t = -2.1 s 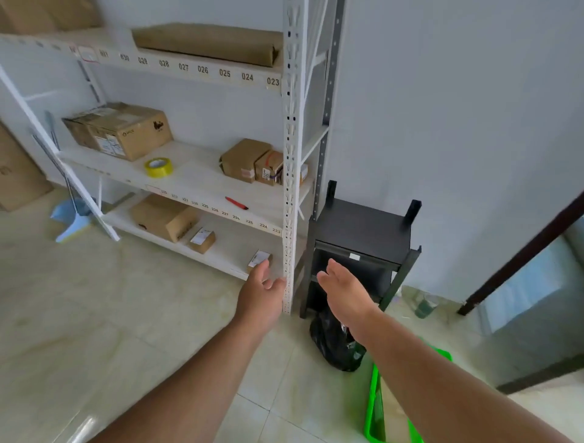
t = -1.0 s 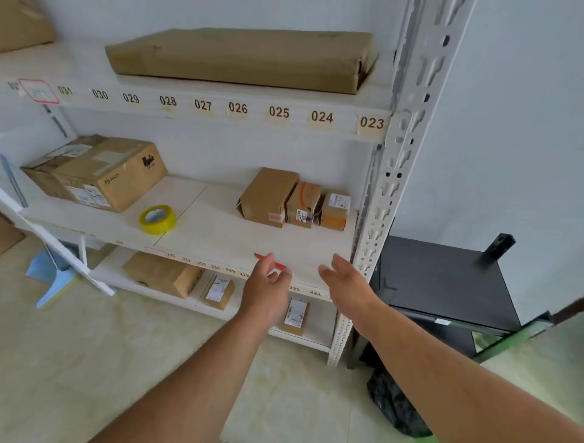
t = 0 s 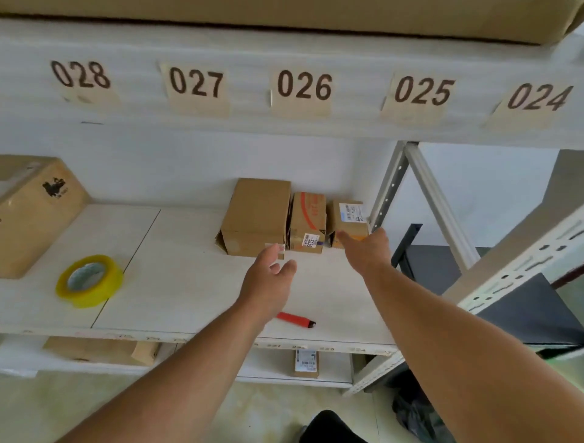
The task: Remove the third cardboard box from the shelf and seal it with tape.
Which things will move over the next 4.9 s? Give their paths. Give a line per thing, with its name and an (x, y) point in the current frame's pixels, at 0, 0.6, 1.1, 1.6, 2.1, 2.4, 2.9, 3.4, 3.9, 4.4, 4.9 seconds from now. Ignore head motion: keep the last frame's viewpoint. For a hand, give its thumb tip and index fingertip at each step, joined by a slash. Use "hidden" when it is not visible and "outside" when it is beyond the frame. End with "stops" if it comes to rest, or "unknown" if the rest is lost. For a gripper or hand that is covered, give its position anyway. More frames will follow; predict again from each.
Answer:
small cardboard box with orange tape: (349, 222) (345, 222) (330, 278) (238, 299) (229, 308) (230, 304) (232, 305) (231, 307) (237, 307) (236, 302) (232, 322)
left hand: (291, 257)/(283, 241) (281, 251)/(271, 235) (264, 283)/(255, 268) (229, 290)/(223, 288) (214, 309)/(212, 299) (213, 307)/(211, 293) (211, 298)/(221, 284) (208, 300)/(220, 287) (209, 311)/(215, 291) (209, 314)/(212, 281) (98, 292)/(93, 274)
right hand: (336, 228)/(368, 231) (330, 228)/(365, 224) (328, 268)/(352, 280) (256, 307)/(244, 311) (240, 320)/(244, 306) (242, 320)/(243, 304) (236, 300)/(246, 278) (238, 300)/(250, 275) (241, 306)/(257, 285) (234, 319)/(256, 282) (236, 287)/(253, 269)

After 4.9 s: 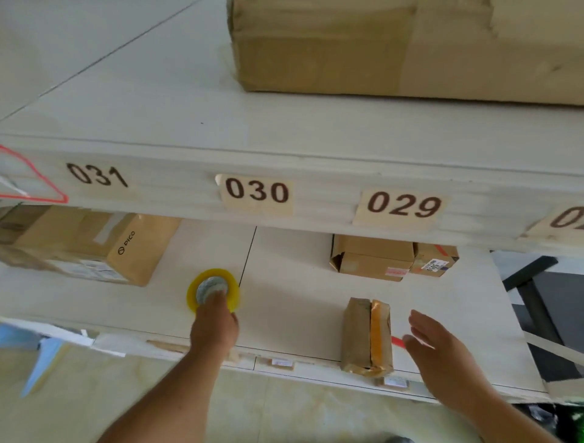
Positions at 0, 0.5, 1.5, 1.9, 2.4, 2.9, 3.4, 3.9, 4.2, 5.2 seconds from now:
yellow tape roll: (214, 290) (269, 300) (376, 324) (388, 355) (429, 360) (480, 376) (518, 414) (513, 409) (534, 439) outside
left hand: (232, 312)/(222, 292) (269, 293)/(269, 307) (358, 279)/(367, 290) (359, 295)/(379, 292) (436, 368)/(425, 309) (490, 370)/(499, 375) (542, 364)/(566, 385) (525, 364)/(530, 383) (578, 378)/(569, 386) (471, 357)/(470, 357)
right hand: (402, 333)/(408, 309) (380, 322)/(377, 293) (385, 352)/(379, 333) (389, 339)/(391, 362) (455, 391)/(418, 360) (521, 413)/(491, 386) (521, 431)/(492, 408) (522, 413)/(509, 407) (519, 381)/(511, 406) (511, 398)/(486, 372)

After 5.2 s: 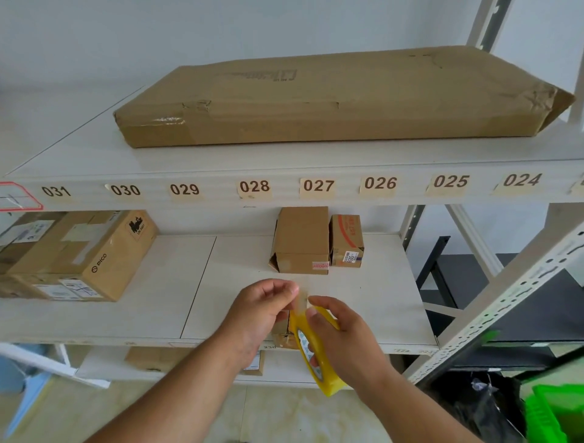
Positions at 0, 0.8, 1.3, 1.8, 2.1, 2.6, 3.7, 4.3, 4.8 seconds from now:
small cardboard box with orange tape: (284, 332) (284, 332) (284, 332) (284, 332) (284, 332) (284, 332) (284, 332) (284, 332) (294, 320)
yellow tape roll: (318, 351) (315, 366) (303, 388) (279, 387) (278, 381) (286, 390) (279, 380) (284, 375) (289, 382)
left hand: (296, 288)/(300, 290) (293, 264)/(301, 270) (281, 249)/(284, 252) (285, 259)/(288, 263) (287, 262)/(289, 265) (290, 265)/(292, 268) (292, 273)/(292, 276) (294, 288)/(289, 286) (297, 279)/(294, 292)
right hand: (311, 305)/(307, 297) (308, 317)/(320, 345) (300, 336)/(304, 377) (290, 346)/(285, 375) (287, 336)/(288, 370) (293, 341)/(305, 356) (290, 340)/(298, 350) (294, 338)/(302, 349) (296, 337)/(302, 348)

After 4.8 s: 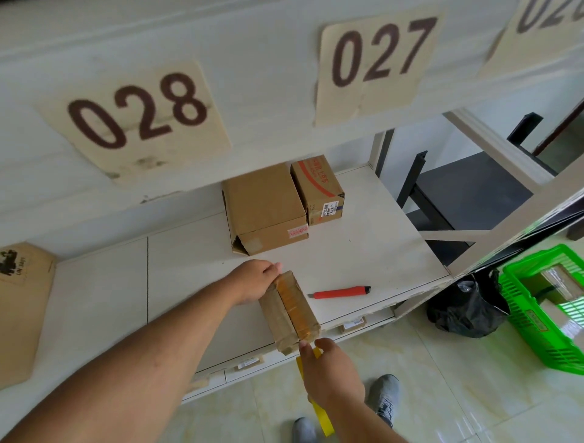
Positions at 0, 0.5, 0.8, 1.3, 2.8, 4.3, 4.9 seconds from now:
small cardboard box with orange tape: (290, 311) (292, 310) (287, 296) stops
yellow tape roll: (314, 393) (314, 385) (313, 374) (310, 371) (315, 373) (313, 377) (313, 381)
red utility knife: (340, 292) (340, 292) (340, 292) (340, 292) (340, 301) (325, 328) (315, 336)
left hand: (279, 262)/(279, 277) (276, 276)/(274, 276) (292, 327)/(288, 303) (293, 326)/(290, 287) (299, 322)/(299, 331) (300, 338)/(295, 337) (302, 344)/(295, 339)
right hand: (304, 335)/(312, 341) (299, 334)/(309, 336) (297, 327)/(312, 339) (295, 338)/(309, 341) (361, 306)/(358, 306) (338, 333)/(325, 322) (327, 336)/(323, 329)

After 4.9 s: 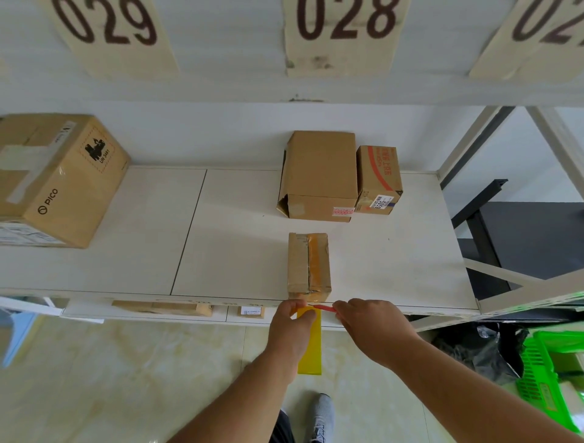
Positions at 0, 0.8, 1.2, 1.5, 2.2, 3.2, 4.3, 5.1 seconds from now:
yellow tape roll: (310, 343) (308, 342) (308, 342) (308, 344) (310, 353) (310, 355) (318, 347) (311, 344)
red utility knife: (325, 308) (325, 308) (323, 279) (323, 277) (322, 274) (324, 310) (369, 300) (365, 291)
left hand: (312, 308)/(307, 302) (308, 305)/(304, 302) (310, 308)/(307, 303) (314, 309)/(311, 304) (310, 310)/(313, 315) (308, 307)/(312, 312) (316, 300)/(321, 304) (311, 297)/(313, 300)
right hand: (339, 310)/(335, 304) (337, 309)/(334, 304) (312, 280)/(331, 271) (315, 277)/(322, 284) (319, 278)/(324, 299) (348, 318)/(337, 312) (382, 299)/(382, 299) (308, 303)/(313, 267)

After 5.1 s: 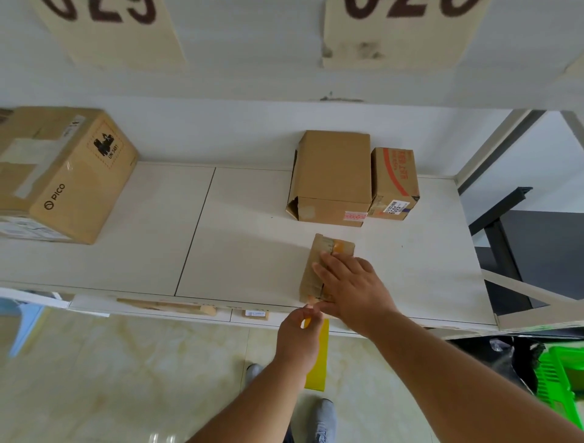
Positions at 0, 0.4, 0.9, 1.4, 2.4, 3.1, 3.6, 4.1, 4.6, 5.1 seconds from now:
yellow tape roll: (318, 356) (300, 375) (294, 361) (288, 343) outside outside outside outside outside outside
left hand: (319, 306)/(322, 310) (308, 326)/(309, 324) (297, 313)/(300, 311) (283, 297)/(290, 288) (311, 330)/(330, 321) (132, 367)/(160, 369) (192, 372)/(189, 330) (174, 387)/(169, 374) outside/(89, 427) outside/(140, 404)
right hand: (316, 312)/(322, 274) (307, 300)/(321, 264) (305, 291)/(323, 262) (326, 288)/(327, 267) outside/(322, 301) outside outside/(168, 399) outside/(156, 438) outside outside/(137, 427)

